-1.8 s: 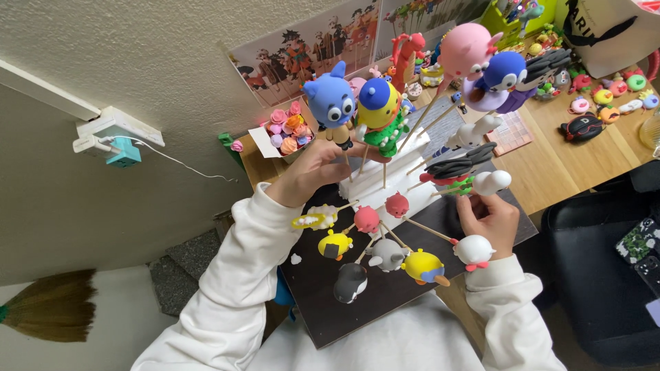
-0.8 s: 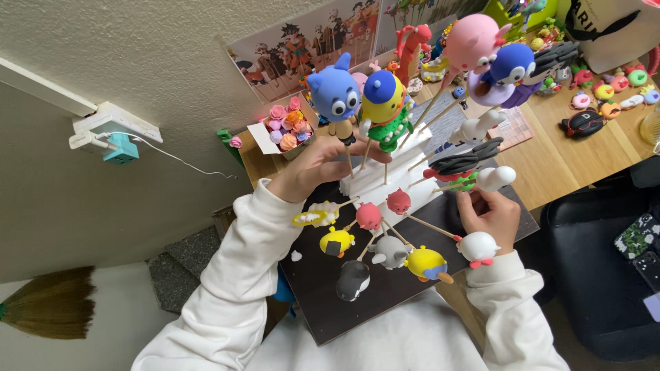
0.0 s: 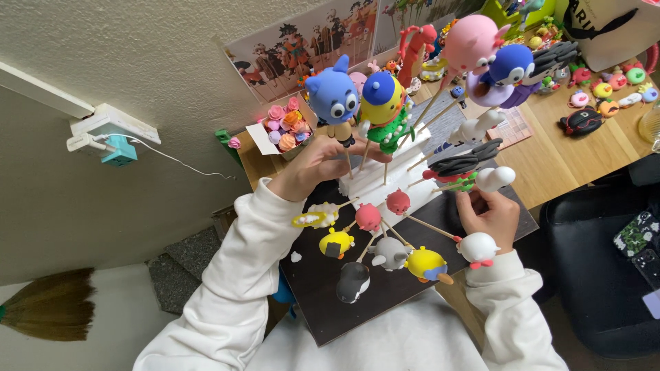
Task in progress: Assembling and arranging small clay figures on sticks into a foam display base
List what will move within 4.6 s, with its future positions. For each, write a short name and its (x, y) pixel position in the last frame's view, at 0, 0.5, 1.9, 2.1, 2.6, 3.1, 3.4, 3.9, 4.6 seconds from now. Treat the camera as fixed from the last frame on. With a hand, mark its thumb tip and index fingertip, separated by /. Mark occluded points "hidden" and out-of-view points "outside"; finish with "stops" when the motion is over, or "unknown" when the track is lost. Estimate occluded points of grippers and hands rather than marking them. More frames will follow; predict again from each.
left hand: (347, 167)/(380, 163) (358, 162)/(386, 162) (343, 155)/(381, 154) (328, 159)/(367, 151) (296, 217)/(300, 201) (277, 258)/(284, 248) (226, 183)/(226, 169) (263, 174)/(260, 167) (278, 183)/(281, 182)

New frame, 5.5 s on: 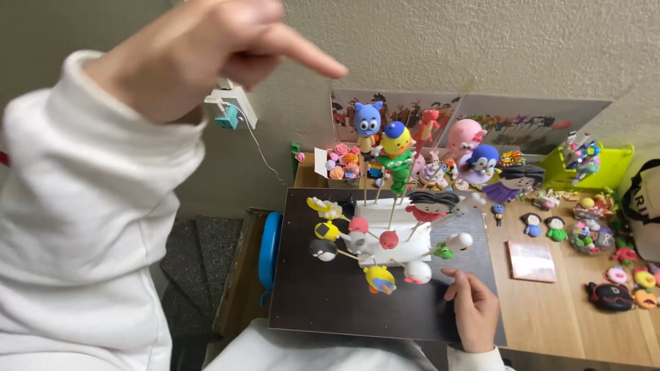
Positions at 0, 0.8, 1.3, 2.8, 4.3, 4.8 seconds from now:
left hand: (276, 13)/(320, 84) (244, 152)/(256, 130) (243, 238)/(225, 204) (268, 235)/(262, 207) (270, 218)/(284, 204) (268, 220)/(282, 205)
right hand: (461, 273)/(444, 273) (451, 75)/(400, 92) (489, 99)/(427, 119) (619, 166)/(557, 166) (502, 181)/(439, 168) (567, 239)/(492, 210)

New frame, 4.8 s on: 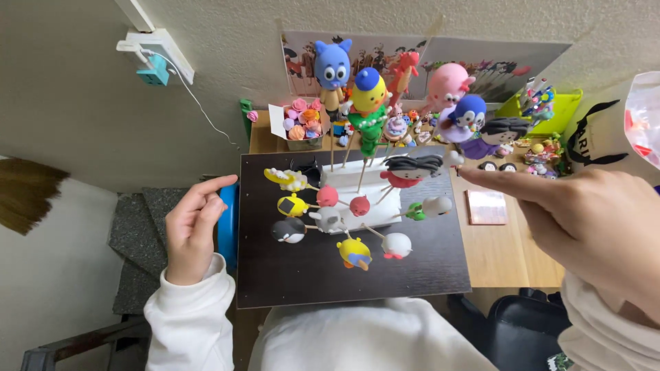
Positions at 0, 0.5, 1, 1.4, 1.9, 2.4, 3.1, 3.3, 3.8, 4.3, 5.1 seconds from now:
left hand: (218, 199)/(234, 179) (219, 205)/(234, 185) (225, 205)/(242, 184) (226, 192)/(245, 173) (224, 190)/(244, 172) (233, 193)/(255, 176) (239, 202)/(247, 176) (236, 201)/(245, 175) (234, 203)/(243, 176) (236, 203)/(245, 176) (228, 209)/(241, 184)
right hand: (543, 195)/(468, 168) (532, 200)/(453, 180) (513, 182)/(440, 176) (513, 177)/(455, 169) (500, 178)/(454, 158) (508, 183)/(443, 174) (482, 246)/(446, 222) (504, 244)/(459, 216) (524, 244)/(462, 209) (494, 238)/(437, 206) (484, 275)/(442, 248)

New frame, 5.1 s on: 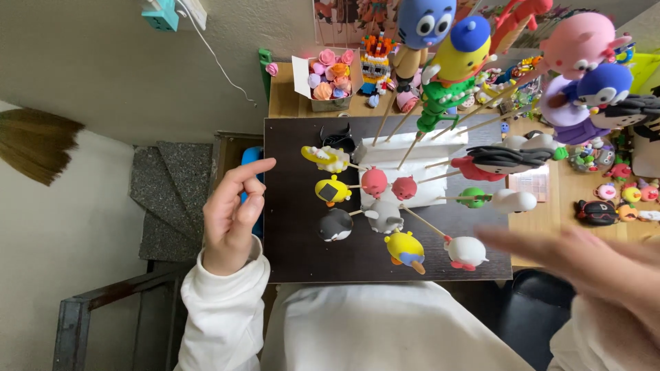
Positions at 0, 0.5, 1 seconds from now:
left hand: (257, 195)/(269, 163) (249, 191)/(267, 162) (233, 188)/(253, 163)
right hand: (539, 275)/(489, 239) (507, 308)/(433, 287) unknown

